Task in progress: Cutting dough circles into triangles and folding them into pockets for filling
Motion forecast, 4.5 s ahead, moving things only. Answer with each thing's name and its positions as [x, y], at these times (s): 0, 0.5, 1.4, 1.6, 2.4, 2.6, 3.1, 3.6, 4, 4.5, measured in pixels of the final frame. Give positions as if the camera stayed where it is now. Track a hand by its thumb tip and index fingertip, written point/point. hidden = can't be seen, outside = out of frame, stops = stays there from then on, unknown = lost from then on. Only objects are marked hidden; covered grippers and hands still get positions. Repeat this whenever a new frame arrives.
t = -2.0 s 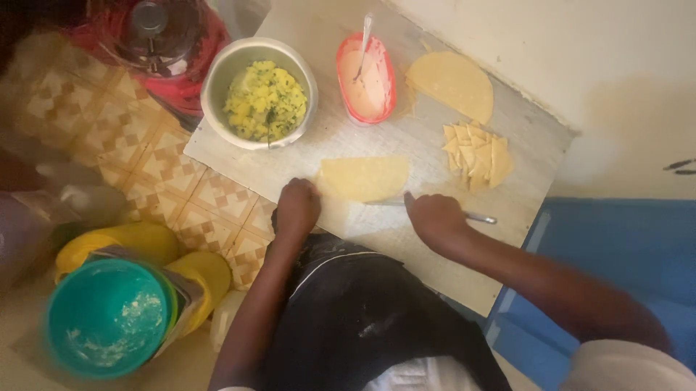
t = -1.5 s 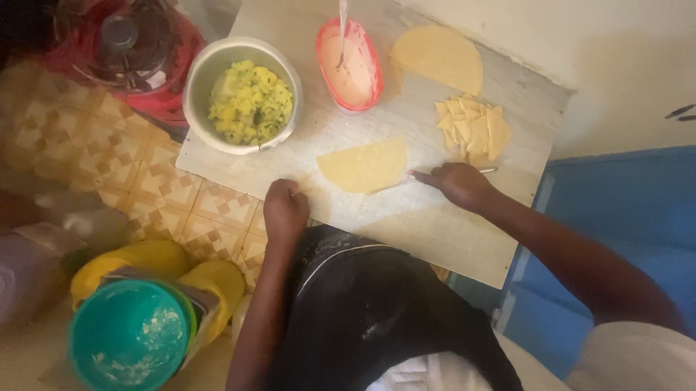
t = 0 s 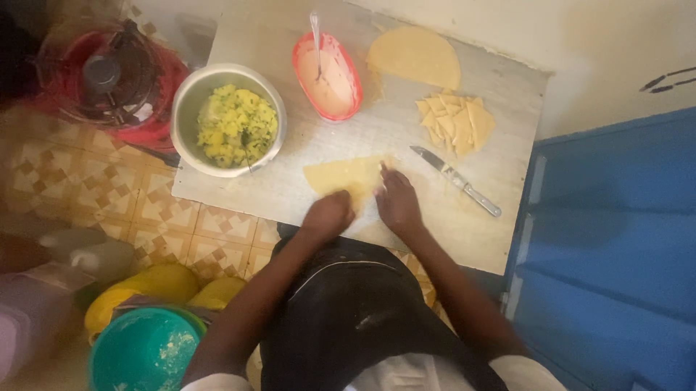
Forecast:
half-circle dough sheet: [348, 177] [350, 174] [328, 172] [328, 178] [329, 173] [335, 176] [333, 175] [332, 176] [332, 175] [326, 171]
left hand: [351, 211]/[342, 206] [388, 211]/[390, 206] [317, 183]/[312, 167] [311, 187]/[305, 166] [336, 221]/[336, 199] [335, 218]/[333, 201] [333, 216]/[330, 200] stops
right hand: [381, 187]/[387, 170] [417, 167]/[417, 166] [341, 183]/[337, 157] [344, 191]/[341, 167] [338, 167]/[344, 140] [313, 128]/[327, 99] [308, 132]/[327, 115] [317, 109]/[329, 106] [334, 104]/[329, 111] [339, 200]/[336, 175]

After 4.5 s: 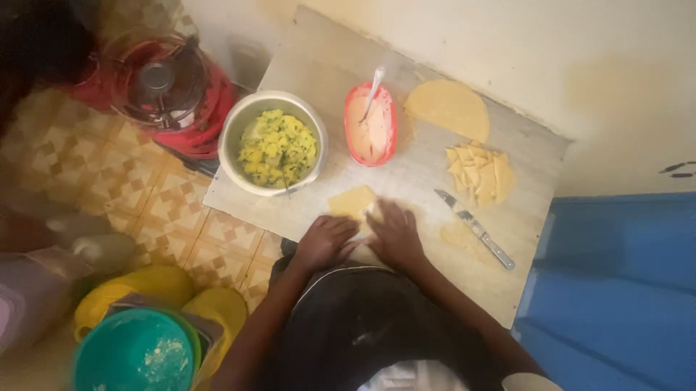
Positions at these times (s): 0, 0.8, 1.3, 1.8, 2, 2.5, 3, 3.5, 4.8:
right hand: [365, 235]/[366, 210] [355, 171]/[373, 157] [376, 193]/[378, 183] [367, 231]/[375, 207] [366, 237]/[372, 212] [362, 222]/[365, 201] [365, 221]/[368, 200] [366, 227]/[369, 203] [359, 190]/[372, 162]

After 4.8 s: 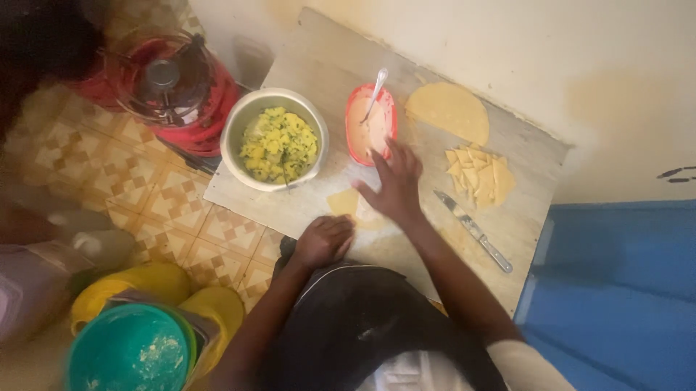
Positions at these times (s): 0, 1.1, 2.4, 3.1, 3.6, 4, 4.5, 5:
half-circle dough sheet: [352, 206] [362, 203] [356, 205] [351, 203] [359, 207] [362, 207] [357, 204] [372, 205]
left hand: [354, 238]/[353, 233] [356, 236]/[354, 232] [360, 239]/[357, 234] [359, 225]/[357, 213] [358, 223]/[339, 199] [358, 223]/[341, 197] [347, 212]/[335, 190] [354, 208]/[347, 201]
right hand: [357, 186]/[371, 158] [389, 197]/[387, 188] [370, 230]/[368, 210] [366, 215]/[364, 194] [371, 230]/[369, 208] [374, 233]/[373, 213] [364, 229]/[366, 216] [401, 213]/[414, 201]

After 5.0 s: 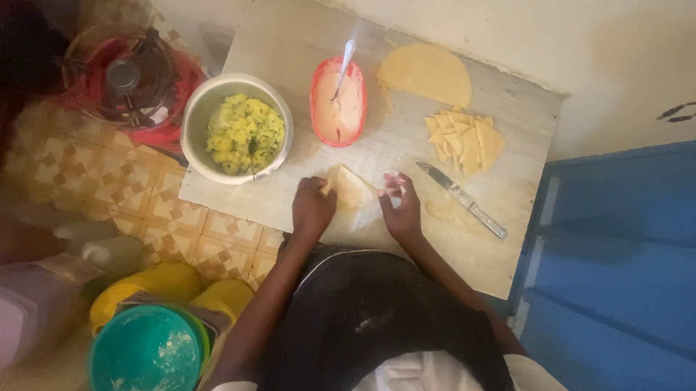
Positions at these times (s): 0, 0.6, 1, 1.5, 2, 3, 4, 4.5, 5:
half-circle dough sheet: [349, 188] [356, 179] [357, 189] [359, 185] [361, 197] [392, 189] [470, 145] stops
half-circle dough sheet: [427, 73] [427, 73] [427, 73] [427, 73] [427, 73] [427, 73] [427, 73] [427, 68] [452, 136]
left hand: [333, 192]/[325, 186] [355, 197]/[355, 198] [348, 198]/[354, 176] [351, 193]/[355, 173] [357, 192]/[356, 189] [384, 184]/[386, 179] [314, 220]/[313, 215] [305, 217]/[303, 213] [339, 204]/[337, 186]
right hand: [378, 193]/[391, 179] [366, 185]/[389, 167] [368, 189]/[388, 163] [357, 191]/[382, 162] [364, 195]/[388, 154] [410, 188]/[430, 148] [477, 78]/[486, 66] [480, 62]/[494, 44] [450, 101]/[478, 46]

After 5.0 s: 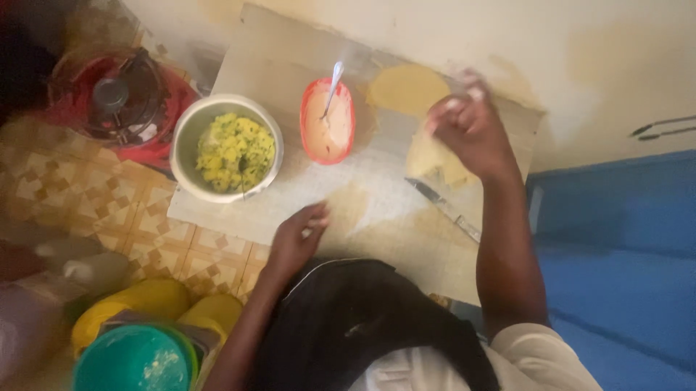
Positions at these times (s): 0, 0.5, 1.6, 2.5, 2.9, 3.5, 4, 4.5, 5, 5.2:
kitchen knife: [450, 213] [450, 213] [450, 213] [450, 205] [395, 220] [389, 216] [385, 243] [408, 230] [379, 241] [376, 240]
half-circle dough sheet: [435, 157] [368, 221] [336, 228] [342, 213] [354, 211] [334, 210] [342, 212] [341, 220] [333, 212] [332, 212]
left hand: [327, 223]/[325, 205] [365, 222]/[368, 215] [296, 229]/[290, 224] [307, 233]/[293, 240] [354, 223]/[359, 206] [368, 220]/[373, 195] [369, 221]/[375, 191] [366, 226]/[375, 192] [365, 226]/[376, 209] [365, 228]/[375, 209]
right hand: [432, 126]/[456, 75] [388, 218]/[375, 199] [373, 215]/[389, 198] [453, 226]/[455, 204] [402, 242]/[402, 223] [393, 245]/[392, 219] [378, 276]/[387, 248] [396, 259]/[409, 235] [377, 271]/[385, 243] [368, 272]/[377, 244]

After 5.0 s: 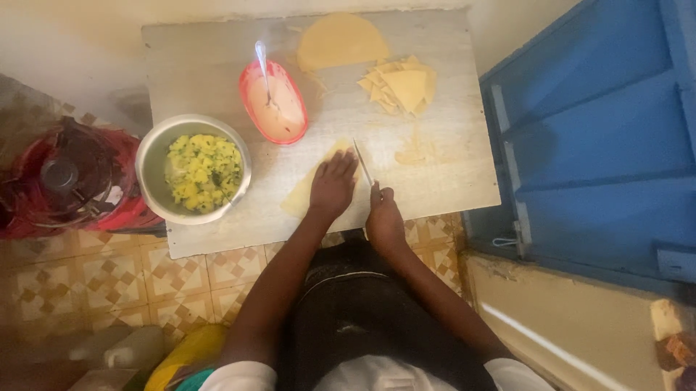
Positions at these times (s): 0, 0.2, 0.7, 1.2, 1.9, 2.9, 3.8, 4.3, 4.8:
kitchen knife: [372, 185] [369, 185] [366, 183] [365, 186] [371, 176] [364, 181] [306, 207] [305, 212] [313, 214]
left hand: [354, 179]/[357, 159] [354, 181]/[356, 160] [358, 183]/[356, 158] [358, 184]/[356, 159] [359, 183]/[356, 156] [296, 206]/[288, 204] [280, 209]/[266, 194] [279, 212]/[269, 195] [286, 209]/[269, 194]
right hand: [382, 211]/[378, 184] [375, 216]/[371, 188] [366, 204]/[371, 178] [367, 215]/[370, 187] [379, 204]/[375, 186] [377, 191]/[370, 179] [324, 209]/[314, 199] [321, 215]/[313, 203] [338, 220]/[323, 205]

